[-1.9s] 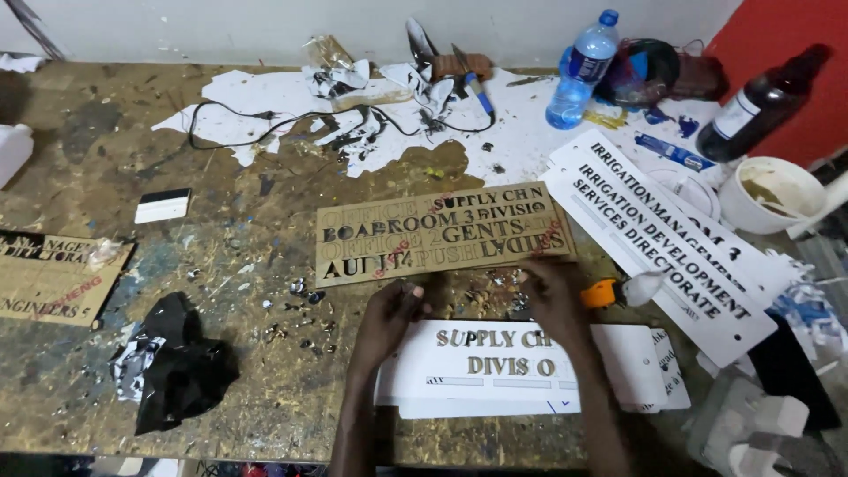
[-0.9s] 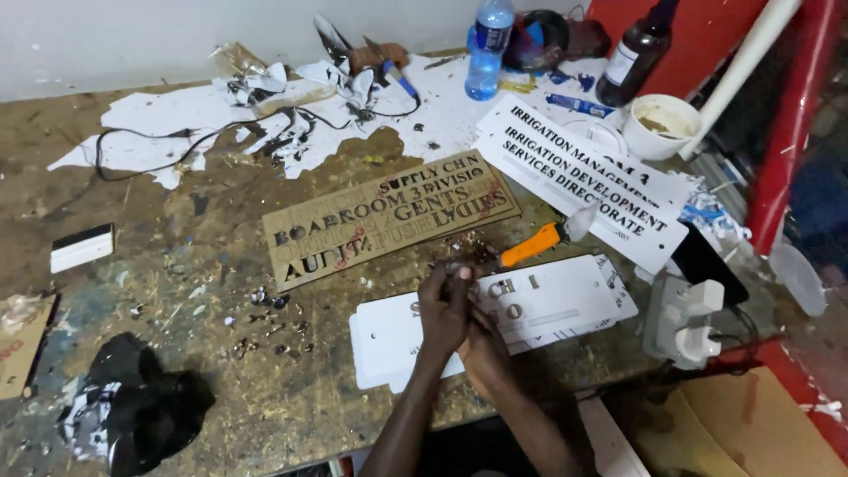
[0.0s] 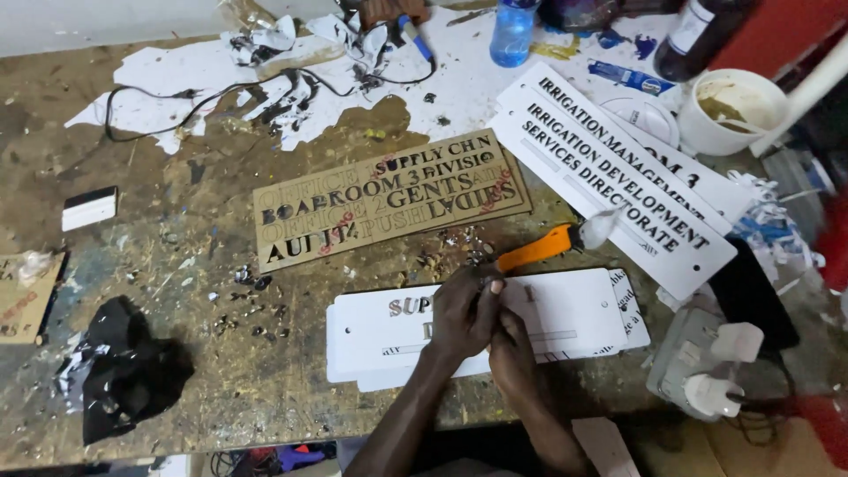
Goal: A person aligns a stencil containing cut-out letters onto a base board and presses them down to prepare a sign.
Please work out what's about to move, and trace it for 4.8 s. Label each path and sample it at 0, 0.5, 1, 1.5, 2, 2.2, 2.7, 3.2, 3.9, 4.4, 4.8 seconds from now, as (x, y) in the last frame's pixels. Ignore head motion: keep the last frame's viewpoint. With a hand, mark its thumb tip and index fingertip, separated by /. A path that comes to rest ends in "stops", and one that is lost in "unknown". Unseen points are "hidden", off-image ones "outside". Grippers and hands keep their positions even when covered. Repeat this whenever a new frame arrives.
tan and black letter stencil sheet (BOADROOM, GENTS, AUDIT): (384, 201) (384, 201) (384, 201) (378, 198) (395, 197) (398, 198) (367, 183) (360, 182) (361, 185) (352, 171) (351, 180)
left hand: (494, 283)/(500, 282) (408, 248)/(407, 238) (413, 253)/(406, 232) (404, 261)/(402, 232) (449, 265)/(457, 248) (455, 224)/(446, 224) (459, 249)/(451, 234) (446, 282)/(431, 245) (449, 282)/(430, 244) (457, 289)/(437, 253) (456, 288)/(438, 251)
right hand: (488, 309)/(468, 300) (485, 263)/(481, 244) (514, 197)/(517, 175) (514, 190)/(510, 175) (510, 186)/(509, 176) (520, 208)/(518, 195) (527, 251)/(537, 218) (525, 274)/(539, 239) (534, 281)/(547, 239) (536, 278)/(567, 206) (539, 277)/(581, 213)

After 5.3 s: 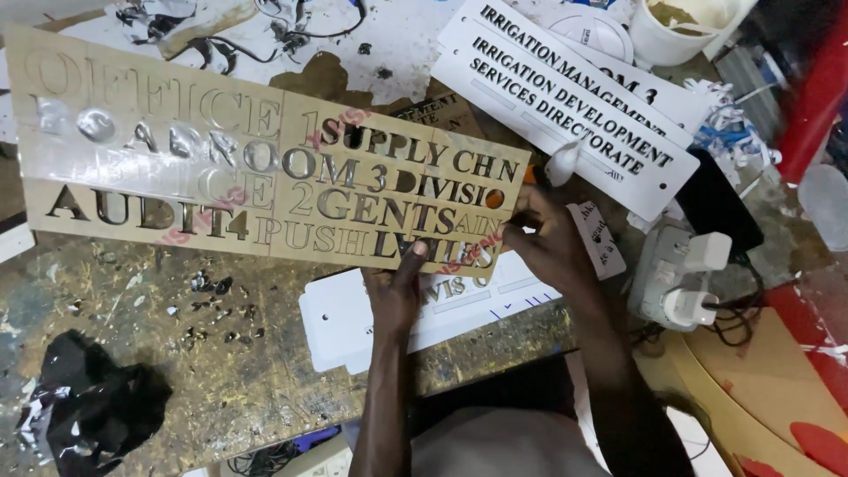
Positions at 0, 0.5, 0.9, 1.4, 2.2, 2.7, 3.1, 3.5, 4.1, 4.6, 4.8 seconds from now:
tan and black letter stencil sheet (BOADROOM, GENTS, AUDIT): (278, 160) (280, 156) (290, 150) (302, 155) (312, 158) (305, 158) (293, 170) (298, 175) (300, 172) (301, 168) (298, 160)
left hand: (416, 259)/(383, 221) (429, 263)/(408, 233) (430, 259)/(402, 221) (432, 255)/(417, 228) (442, 249)/(426, 217) (444, 260)/(421, 225) (446, 269)/(424, 238) (436, 263)/(418, 232) (437, 257)/(426, 231) stops
right hand: (504, 228)/(500, 195) (501, 236)/(499, 210) (503, 239)/(537, 163) (508, 239)/(540, 165) (511, 238)/(544, 174) (522, 230)/(544, 170) (497, 233)/(509, 186) (488, 235)/(502, 193) (487, 243)/(500, 202) (490, 244)/(504, 206) (495, 230)/(508, 198)

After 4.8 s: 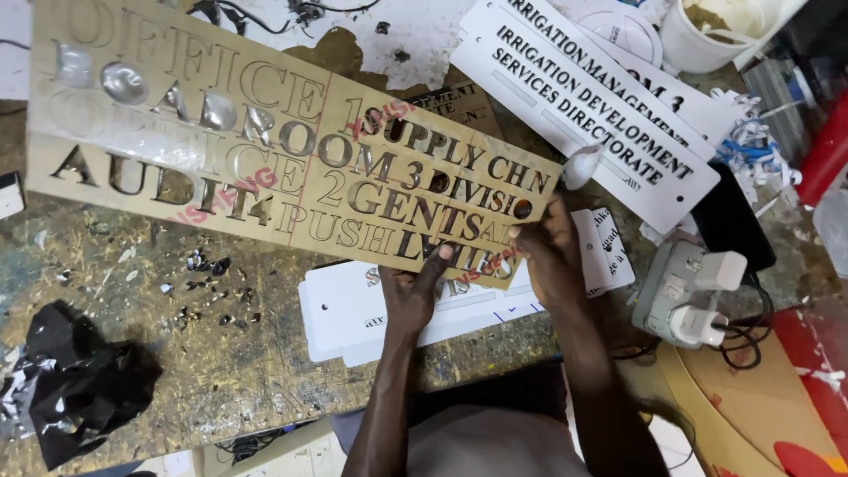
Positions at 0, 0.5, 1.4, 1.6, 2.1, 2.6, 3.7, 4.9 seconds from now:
tan and black letter stencil sheet (BOADROOM, GENTS, AUDIT): (310, 143) (311, 152) (309, 162) (304, 167) (315, 160) (319, 168) (311, 165) (365, 182)
left hand: (449, 256)/(434, 222) (456, 268)/(441, 235) (444, 260)/(424, 224) (444, 260)/(424, 225) (458, 265)/(437, 229) (459, 265)/(439, 228) (476, 258)/(445, 208) (365, 216)/(395, 194)
right hand: (510, 231)/(525, 200) (508, 230)/(527, 199) (506, 234)/(521, 191) (503, 236)/(522, 184) (501, 242)/(532, 186) (490, 227)/(546, 167) (497, 234)/(522, 192) (464, 262)/(448, 270)

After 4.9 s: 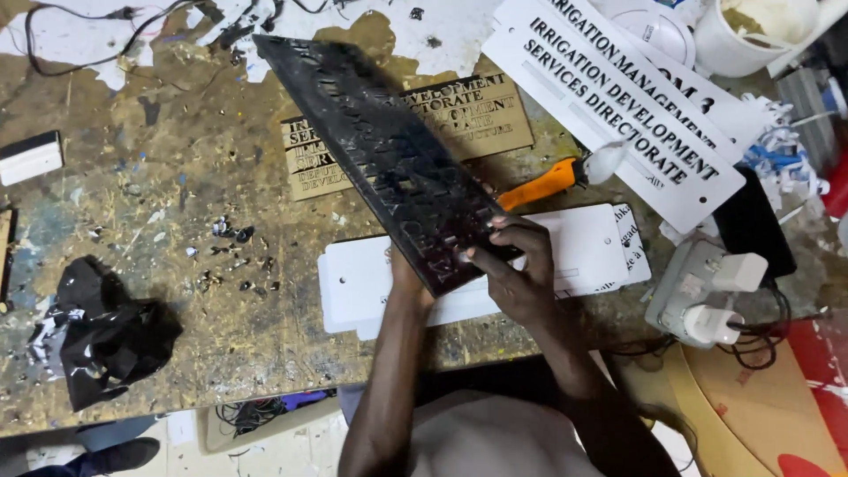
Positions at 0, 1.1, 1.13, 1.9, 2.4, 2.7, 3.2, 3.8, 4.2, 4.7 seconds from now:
left hand: (388, 196)/(419, 176) (447, 260)/(434, 246) (447, 260)/(434, 246) (446, 258)/(432, 251) (452, 259)/(436, 250) (451, 262)/(433, 251) (465, 271)/(458, 247) (470, 268)/(456, 254) (476, 267)/(471, 253) (465, 268)/(471, 253)
right hand: (482, 246)/(467, 251) (495, 269)/(493, 255) (495, 267)/(494, 255) (482, 263)/(471, 242) (484, 260)/(476, 250) (497, 253)/(489, 250) (495, 266)/(497, 254) (497, 263)/(501, 254) (499, 259)/(499, 251) (505, 264)/(490, 259)

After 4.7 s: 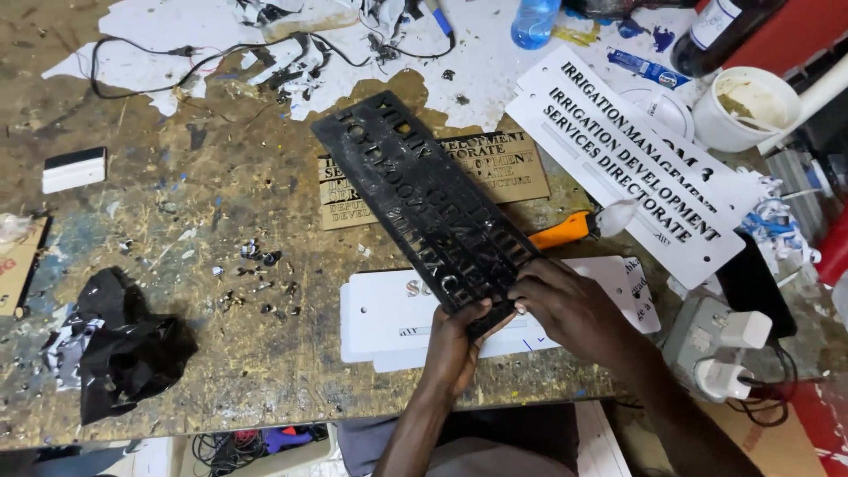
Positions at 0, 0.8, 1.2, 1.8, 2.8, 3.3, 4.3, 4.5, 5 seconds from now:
tan and black letter stencil sheet (BOADROOM, GENTS, AUDIT): (431, 211) (455, 152) (515, 134) (370, 145) (354, 142) (359, 140) (357, 143) (360, 145) (370, 147)
left hand: (488, 301)/(493, 288) (493, 255)/(490, 202) (511, 192)/(507, 174) (424, 203)/(409, 191) (411, 204)/(400, 194) (418, 201)/(403, 190) (407, 205)/(399, 200) (409, 200)/(398, 193) (416, 210)/(405, 202)
right hand: (526, 301)/(511, 295) (551, 263)/(552, 246) (602, 224)/(612, 197) (496, 219)/(513, 149) (428, 199)/(448, 130) (429, 197)/(456, 128) (438, 274)/(439, 189) (418, 267)/(426, 181) (419, 256)/(461, 185)

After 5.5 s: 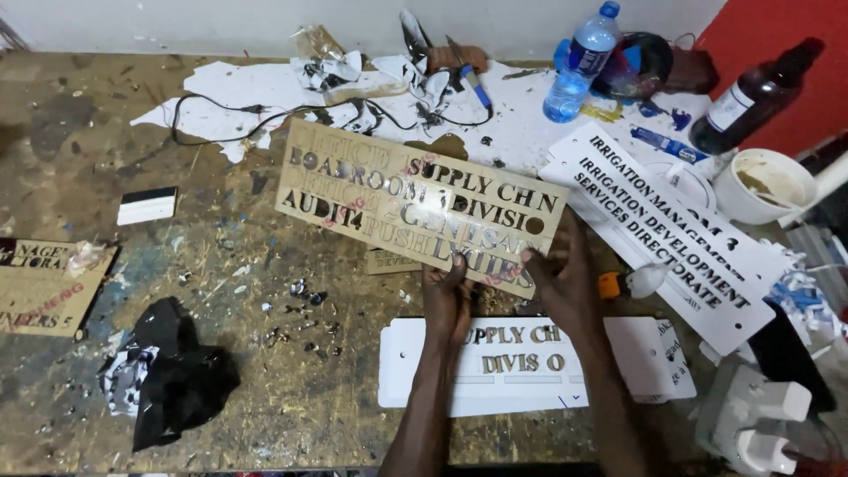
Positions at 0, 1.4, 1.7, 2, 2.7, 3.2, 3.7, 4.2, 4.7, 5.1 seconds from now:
tan and black letter stencil sheet (BOADROOM, GENTS, AUDIT): (421, 207) (422, 173) (439, 195) (439, 197) (443, 204) (448, 205) (456, 203) (441, 188) (421, 169) (420, 166)
left hand: (460, 265)/(446, 254) (470, 276)/(457, 256) (470, 270)/(461, 260) (468, 259)/(454, 242) (466, 276)/(456, 266) (466, 269)/(456, 261) (468, 276)/(457, 266) (479, 267)/(465, 260) (488, 283)/(475, 259) (485, 288)/(466, 261)
right hand: (520, 251)/(566, 209) (547, 267)/(551, 240) (564, 276)/(556, 270) (556, 269)/(550, 257) (553, 269)/(561, 274) (543, 277)/(560, 277) (551, 285)/(558, 281) (546, 273)/(562, 248) (543, 276)/(560, 254) (536, 271)/(583, 224)

